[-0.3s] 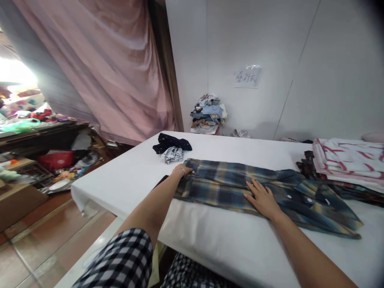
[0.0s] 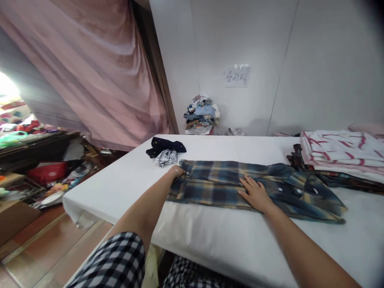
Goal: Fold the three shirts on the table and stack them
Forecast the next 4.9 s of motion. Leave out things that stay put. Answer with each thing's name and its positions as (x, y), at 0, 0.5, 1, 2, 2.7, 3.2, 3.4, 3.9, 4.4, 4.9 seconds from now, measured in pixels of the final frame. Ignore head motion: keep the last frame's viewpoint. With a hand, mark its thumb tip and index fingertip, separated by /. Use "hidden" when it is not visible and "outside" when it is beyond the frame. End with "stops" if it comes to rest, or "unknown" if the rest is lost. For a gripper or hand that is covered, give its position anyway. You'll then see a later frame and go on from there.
blue and tan plaid shirt: (246, 186) (266, 187) (261, 185) (248, 187) (244, 186) (244, 186) (243, 186) (242, 186) (241, 188) (240, 189)
left hand: (187, 167)/(185, 166) (221, 158)/(218, 159) unknown
right hand: (239, 190)/(240, 180) (241, 190)/(240, 180) (242, 190)/(240, 180) (245, 184)/(240, 178) (235, 186)/(236, 175) (245, 191)/(240, 182) (245, 187)/(241, 179) (246, 190)/(242, 185) (259, 214)/(260, 213) (259, 209)/(258, 211)

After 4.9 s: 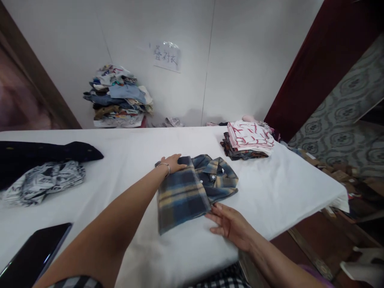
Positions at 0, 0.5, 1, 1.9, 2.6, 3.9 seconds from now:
blue and tan plaid shirt: (193, 189) (193, 181) (182, 166) (180, 200) (179, 200) (177, 200)
left hand: (186, 165)/(182, 156) (186, 152)/(186, 149) (143, 191)/(138, 189) (148, 217)/(146, 217) (142, 207)/(141, 212) (170, 230)/(178, 211)
right hand: (216, 205)/(215, 206) (207, 193)/(213, 197) (217, 181)/(215, 181) (214, 191)/(211, 179) (210, 197)/(205, 187) (205, 213)/(199, 212)

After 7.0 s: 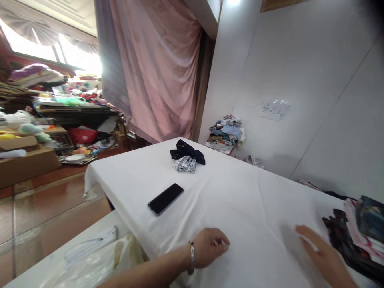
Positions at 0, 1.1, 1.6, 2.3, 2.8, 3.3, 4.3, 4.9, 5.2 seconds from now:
navy polka-dot shirt: (188, 151) (189, 150) (202, 156) (241, 210) (252, 219) (264, 218) (263, 223) (253, 230) (250, 232)
left hand: (228, 251)/(230, 249) (187, 152)/(182, 143) (226, 154)/(228, 152) (221, 198)/(223, 189) (217, 175)/(219, 177) (272, 163)/(274, 153) (237, 201)/(240, 200) (220, 230)/(223, 214) (220, 223)/(222, 212)

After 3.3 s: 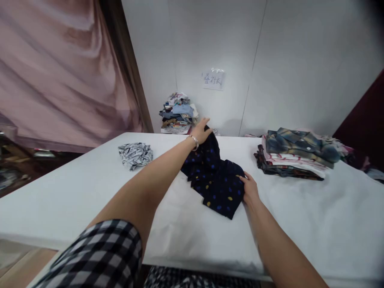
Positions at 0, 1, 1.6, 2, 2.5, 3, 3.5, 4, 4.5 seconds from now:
navy polka-dot shirt: (214, 174) (212, 178) (208, 188) (198, 190) (191, 188) (205, 183) (202, 184) (193, 178) (192, 184)
left hand: (209, 130)/(209, 121) (195, 172)/(197, 170) (184, 201)/(185, 188) (182, 196)/(184, 187) (173, 195)/(175, 182) (173, 193)/(173, 183) (189, 180)/(186, 172) (160, 175)/(163, 176) (161, 180)/(164, 181)
right hand: (238, 177)/(240, 171) (230, 178)/(229, 180) (260, 172)/(259, 168) (208, 178)/(202, 170) (195, 173)/(193, 175) (205, 153)/(204, 148) (215, 170)/(213, 167) (228, 168)/(228, 171) (212, 159)/(213, 156)

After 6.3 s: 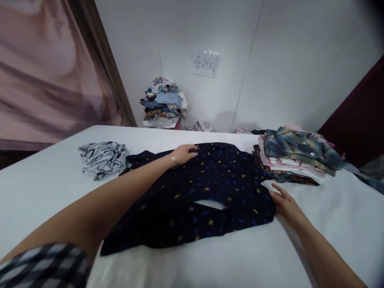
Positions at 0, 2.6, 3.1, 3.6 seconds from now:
navy polka-dot shirt: (201, 192) (177, 208) (179, 199) (183, 201)
left hand: (196, 154)/(198, 150) (101, 262)/(112, 251) unknown
right hand: (269, 191)/(270, 184) (260, 194)/(254, 189) (263, 179)/(262, 183) unknown

